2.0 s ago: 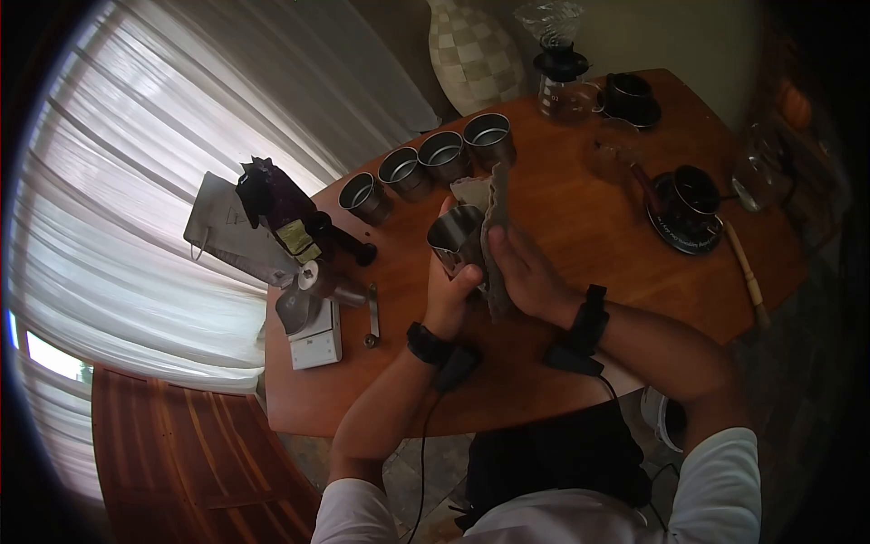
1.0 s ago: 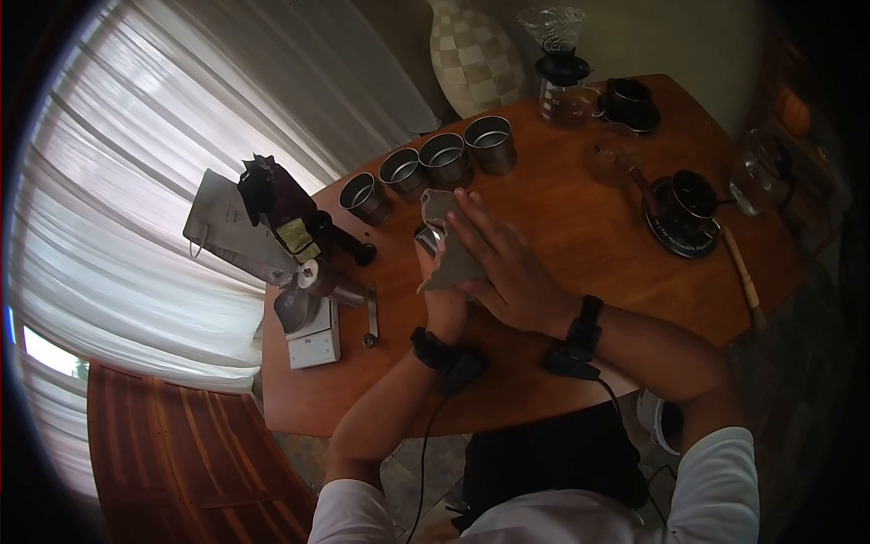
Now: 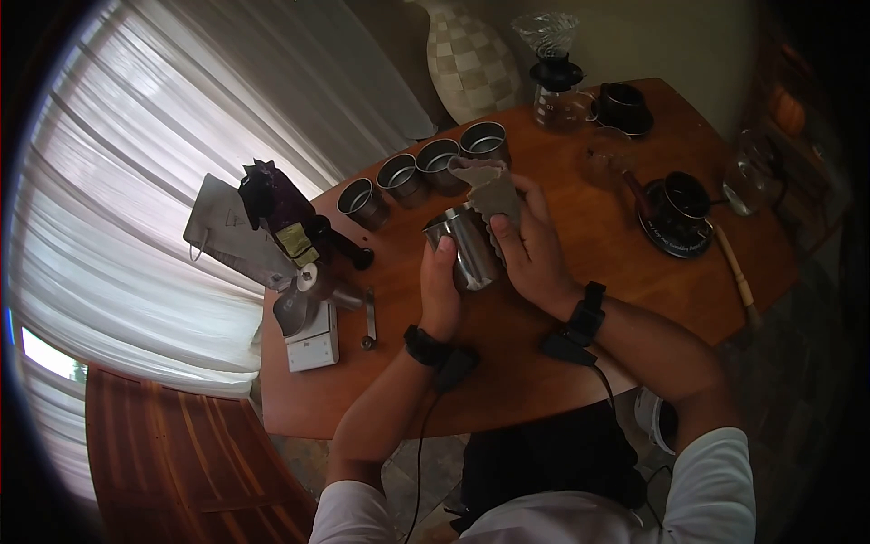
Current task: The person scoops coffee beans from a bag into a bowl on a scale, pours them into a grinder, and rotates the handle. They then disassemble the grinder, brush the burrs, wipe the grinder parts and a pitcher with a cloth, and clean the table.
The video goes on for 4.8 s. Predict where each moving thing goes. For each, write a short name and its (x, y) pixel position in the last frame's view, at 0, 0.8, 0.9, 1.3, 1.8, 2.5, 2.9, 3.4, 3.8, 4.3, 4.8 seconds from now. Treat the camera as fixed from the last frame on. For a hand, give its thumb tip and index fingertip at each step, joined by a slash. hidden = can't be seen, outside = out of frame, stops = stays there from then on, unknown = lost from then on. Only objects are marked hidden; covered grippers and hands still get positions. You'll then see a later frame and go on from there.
stainless steel milk pitcher: (465, 248) (464, 247) (455, 243) (441, 239) (445, 238) (455, 239) (430, 233) (483, 255) (474, 252) (442, 239) (422, 241)
grey-beige cleaning cloth: (492, 199) (491, 200) (488, 205) (478, 221) (478, 238) (487, 243) (491, 217) (489, 197) (480, 199) (505, 222) (440, 248)
left hand: (447, 240)/(458, 220) (462, 242)/(457, 221) (453, 238)/(458, 219) (426, 228)/(432, 214) (416, 223)/(454, 217) (427, 223)/(463, 223) (401, 227)/(436, 213) (468, 244)/(487, 234) (459, 240)/(473, 232) (412, 233)/(455, 217) (428, 238)/(446, 219)
right hand: (490, 223)/(485, 188) (496, 209)/(488, 209) (498, 208)/(486, 211) (482, 226)/(482, 231) (480, 246)/(476, 212) (479, 253)/(471, 224) (504, 200)/(478, 188) (497, 208)/(490, 174) (489, 219)/(478, 186) (520, 191)/(496, 205) (458, 280)/(449, 220)

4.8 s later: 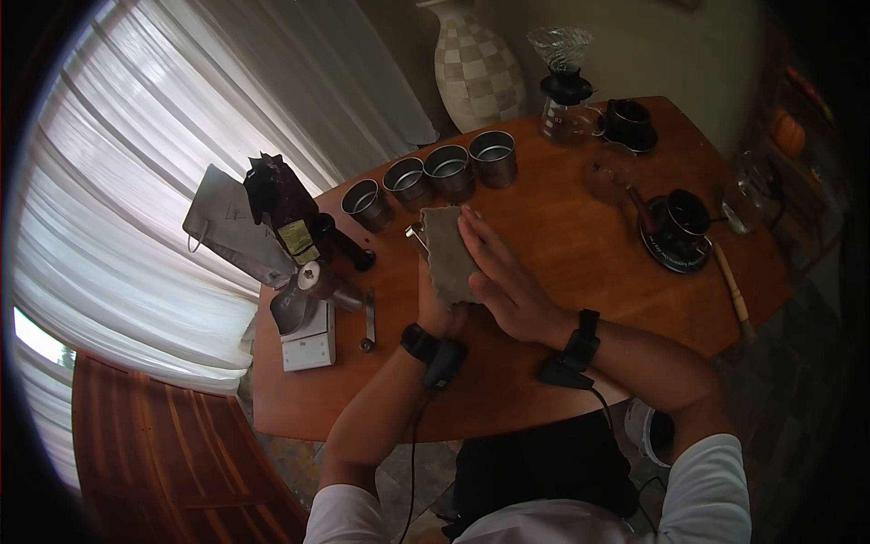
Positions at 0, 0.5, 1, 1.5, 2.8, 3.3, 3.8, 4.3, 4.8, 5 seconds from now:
stainless steel milk pitcher: (430, 245) (463, 254) (488, 261) (470, 240) (470, 243) (475, 255) (480, 250) (471, 244) (486, 248) (466, 258)
grey-beige cleaning cloth: (450, 253) (478, 229) (501, 216) (489, 246) (489, 269) (512, 235) (508, 238) (500, 254) (513, 237) (501, 258)
left hand: (435, 243)/(454, 225) (463, 247)/(462, 228) (491, 268)/(483, 226) (449, 245)/(449, 228) (427, 241)/(457, 237) (430, 240)/(462, 239) (448, 248)/(472, 250) (438, 248)/(460, 254) (449, 237)/(485, 245) (429, 235)/(479, 234)
right hand: (467, 286)/(460, 226) (500, 232)/(476, 218) (506, 224)/(496, 205) (475, 263)/(481, 219) (455, 302)/(478, 228) (472, 280)/(474, 233) (468, 289)/(485, 222) (459, 294)/(494, 221) (471, 280)/(488, 223) (463, 290)/(478, 223)

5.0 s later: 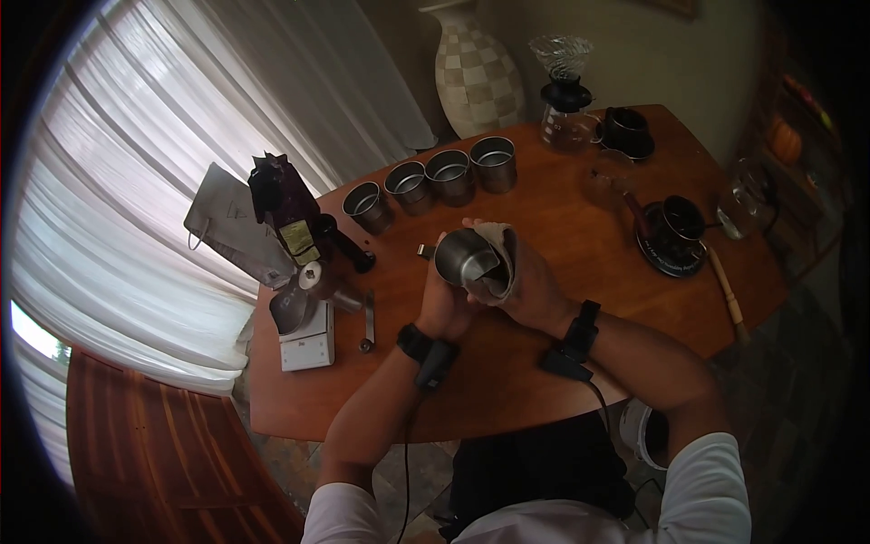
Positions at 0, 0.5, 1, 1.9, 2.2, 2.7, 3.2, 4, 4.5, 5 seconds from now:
stainless steel milk pitcher: (466, 260) (453, 248) (446, 250) (451, 260) (459, 259) (455, 266) (463, 262) (459, 269) (446, 250) (471, 216)
grey-beige cleaning cloth: (502, 260) (510, 242) (475, 263) (482, 264) (512, 214) (484, 259) (504, 248) (492, 240) (488, 262) (519, 234)
left hand: (430, 237)/(479, 237) (411, 232)/(447, 228) (416, 230)/(443, 233) (429, 227)/(445, 235) (430, 227)/(450, 235) (453, 239)/(466, 240) (452, 237)/(449, 232) (420, 231)/(457, 232) (405, 231)/(436, 229) (456, 237)/(457, 227)
right hand: (464, 290)/(479, 225) (536, 201)/(510, 212) (476, 282)/(469, 254) (480, 286)/(471, 276) (525, 196)/(505, 205) (498, 265)/(483, 239) (491, 258)/(484, 258) (492, 233)/(463, 240) (483, 258)/(476, 217) (524, 225)/(509, 206)

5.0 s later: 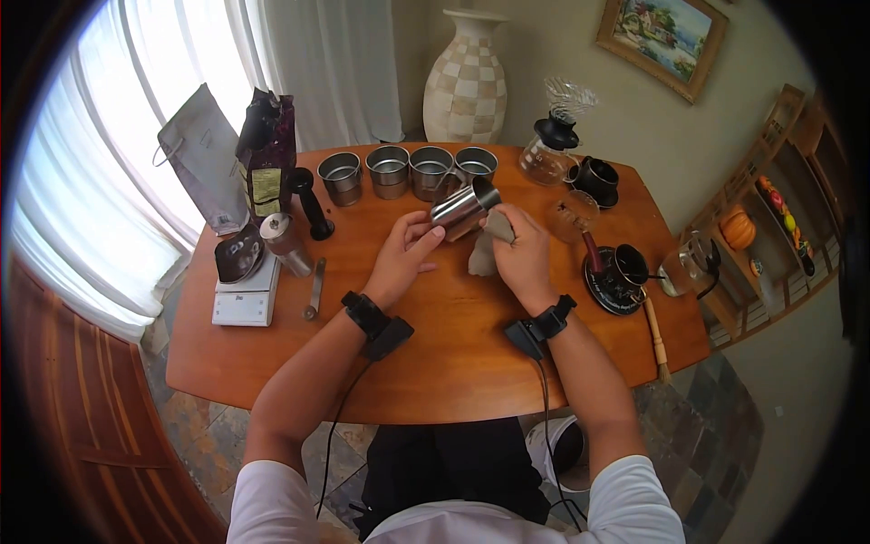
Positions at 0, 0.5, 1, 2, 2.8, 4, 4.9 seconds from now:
stainless steel milk pitcher: (464, 209) (509, 205) (523, 197) (522, 177) stops
grey-beige cleaning cloth: (491, 239) (517, 220) (524, 213) (490, 192) (462, 260) (456, 250) (458, 263)
steel cup with tan band: (476, 167) (476, 167) (476, 167) (476, 167) (437, 208) (438, 234) (439, 245)
left hand: (433, 227)/(431, 218) (423, 501)/(434, 486) outside outside (369, 245)/(386, 238) (416, 203)/(431, 219) (425, 213)/(432, 232)
right hand: (497, 233)/(489, 212) (523, 220)/(528, 206) (530, 219)/(538, 196) (490, 182)/(497, 161) (464, 250)/(460, 226) (449, 280)/(445, 246) (439, 283)/(435, 269)

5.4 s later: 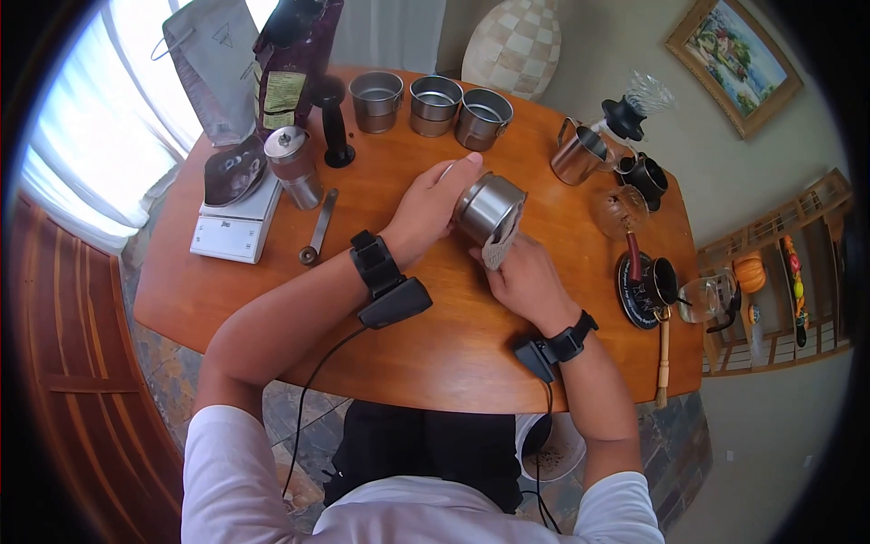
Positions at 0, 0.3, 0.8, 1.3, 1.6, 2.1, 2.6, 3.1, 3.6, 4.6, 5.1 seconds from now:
grey-beige cleaning cloth: (500, 245) (530, 250) (542, 236) (542, 220) (534, 244) (533, 232) (530, 192) (512, 217) (478, 269) (507, 199) (496, 203)
steel cup with tan band: (487, 208) (503, 203) (514, 193) (499, 205) (508, 215) (498, 212) (483, 177) (443, 131) (448, 143) (474, 176) (470, 176)
left hand: (482, 164)/(483, 184) (506, 199)/(494, 155) (500, 172)/(502, 175) (487, 195)/(488, 190) (492, 216)/(500, 180) (488, 190)/(492, 191) (469, 173)/(469, 175) (403, 121)/(451, 137) (426, 137)/(469, 152) (457, 160)/(491, 172) (461, 163)/(487, 169)
right hand: (472, 256)/(478, 241) (534, 216)/(507, 203) (497, 242)/(501, 223) (503, 232)/(494, 217) (522, 226)/(500, 201) (508, 233)/(492, 216) (503, 223)/(510, 170) (503, 229)/(506, 205) (490, 255)/(469, 252) (497, 230)/(503, 181) (487, 236)/(502, 181)

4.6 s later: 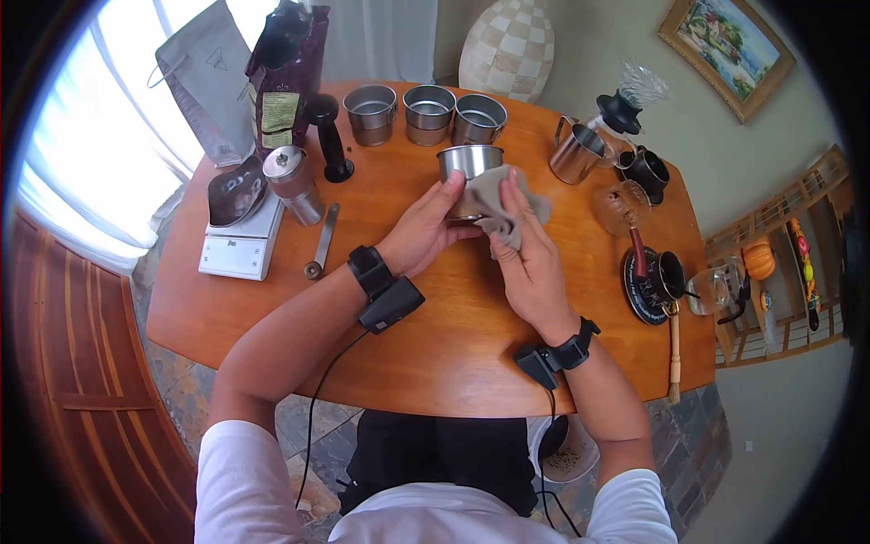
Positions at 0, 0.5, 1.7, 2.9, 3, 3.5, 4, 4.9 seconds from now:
grey-beige cleaning cloth: (502, 204) (491, 209) (503, 212) (467, 223) (468, 223) (548, 195) (526, 206) (541, 177)
steel cup with tan band: (469, 182) (465, 183) (464, 193) (461, 175) (461, 175) (450, 189) (476, 200) (521, 229)
left hand: (450, 168)/(487, 177) (454, 171)/(482, 174) (449, 171)/(480, 176) (439, 163)/(495, 185) (437, 161)/(494, 182) (409, 155)/(480, 177) (499, 234)/(463, 166) (512, 270)/(501, 190)
right hand: (493, 235)/(497, 185) (484, 242)/(495, 186) (495, 241)/(498, 195) (478, 267)/(458, 208) (476, 271)/(453, 213) (568, 192)/(541, 190) (538, 204)/(503, 202) (537, 221)/(530, 193)

